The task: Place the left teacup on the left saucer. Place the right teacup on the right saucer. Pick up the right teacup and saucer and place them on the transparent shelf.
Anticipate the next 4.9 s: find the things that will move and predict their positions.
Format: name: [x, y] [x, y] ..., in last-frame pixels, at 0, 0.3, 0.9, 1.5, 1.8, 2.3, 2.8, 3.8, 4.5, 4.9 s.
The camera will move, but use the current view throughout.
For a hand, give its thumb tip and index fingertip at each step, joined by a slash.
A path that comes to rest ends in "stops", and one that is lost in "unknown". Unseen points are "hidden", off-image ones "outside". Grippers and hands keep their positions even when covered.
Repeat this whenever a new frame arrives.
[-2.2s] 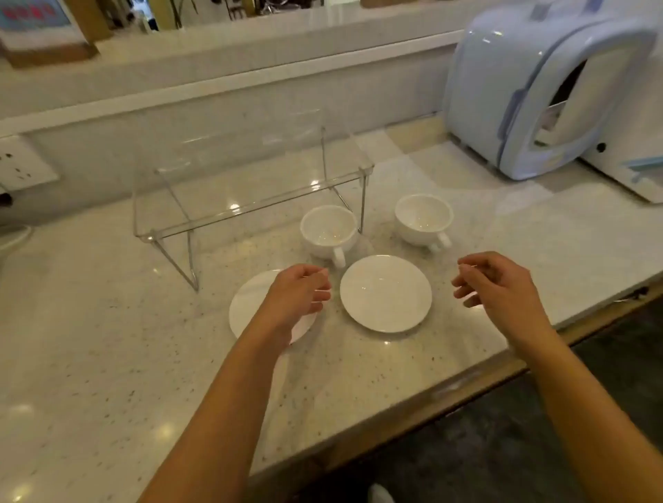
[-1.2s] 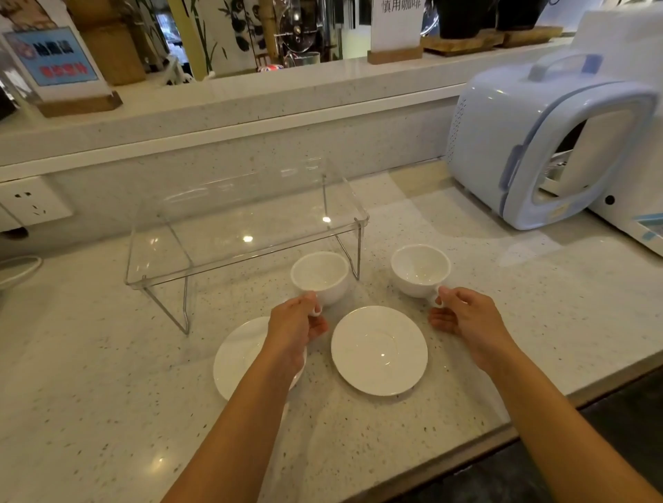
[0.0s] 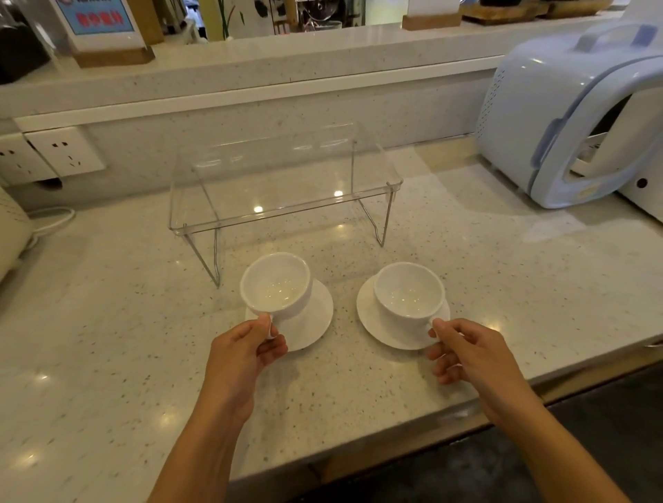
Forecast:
white teacup: [409, 296] [409, 295] [408, 295] [408, 294] [408, 294] [417, 270] [342, 160] [248, 153] stops
white saucer: [402, 311] [402, 311] [402, 311] [402, 311] [404, 312] [410, 293] [339, 193] [255, 178] [246, 172] [246, 172]
left hand: [267, 313]/[282, 329] [270, 318]/[285, 333] [269, 319]/[276, 331] [385, 293]/[361, 298] [386, 288]/[373, 302] [389, 261]/[368, 275] [308, 150]/[303, 168] [216, 137]/[219, 163] [222, 254]/[223, 253] [248, 280]/[233, 281]
right hand: [435, 320]/[425, 334] [432, 322]/[422, 336] [427, 325]/[418, 338] [450, 286]/[448, 297] [439, 277]/[431, 304] [454, 257]/[440, 277] [382, 142]/[373, 169] [270, 137]/[280, 164] [330, 245]/[329, 249] [310, 283]/[318, 300]

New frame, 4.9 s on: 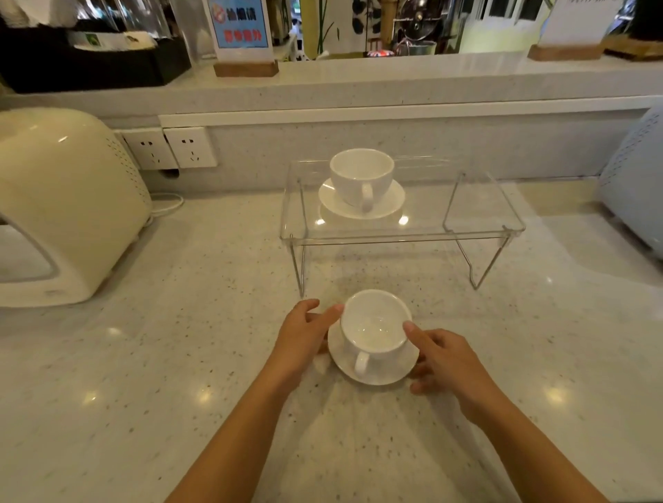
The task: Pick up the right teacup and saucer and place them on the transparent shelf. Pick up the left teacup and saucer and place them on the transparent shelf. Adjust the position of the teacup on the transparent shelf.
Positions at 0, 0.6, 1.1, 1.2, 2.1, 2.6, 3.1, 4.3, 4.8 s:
white teacup: [375, 325] [406, 334] [488, 236] [491, 213] [461, 171] [458, 174] stops
white saucer: [373, 346] [406, 362] [476, 265] [479, 241] [458, 197] stops
left hand: [340, 300]/[318, 296] [382, 340]/[377, 344] [451, 242]/[443, 244] [455, 217]/[439, 215] [436, 164]/[419, 170] [434, 169]/[426, 171] [440, 158]/[413, 153] [318, 329]/[297, 295] [318, 328]/[297, 296]
right hand: [405, 319]/[407, 337] [441, 320]/[431, 333] [535, 219]/[508, 235] [538, 194]/[511, 216] [485, 161]/[487, 177] [483, 153]/[484, 177] [503, 138]/[499, 154] [395, 199]/[396, 202] [385, 207]/[406, 189]

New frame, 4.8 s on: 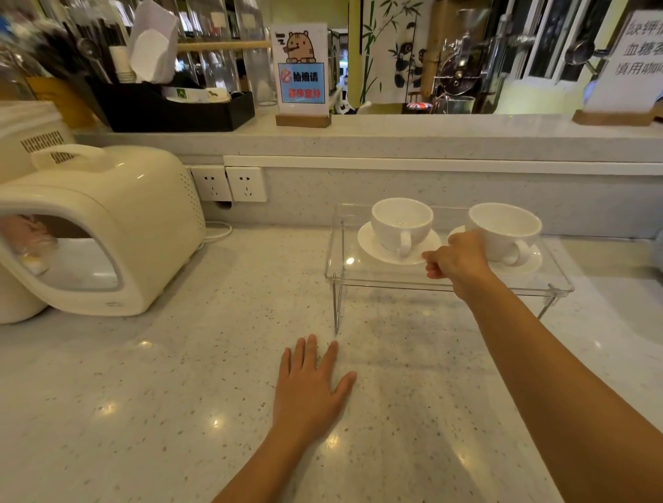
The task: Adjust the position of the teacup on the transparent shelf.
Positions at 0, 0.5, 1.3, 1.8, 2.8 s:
white teacup: [402, 223] [385, 223] stops
white saucer: [399, 243] [382, 243] stops
right hand: [426, 254]/[447, 239] [406, 256]/[418, 253] [405, 252]/[409, 254] [514, 209]/[499, 215] [531, 259]/[544, 256]

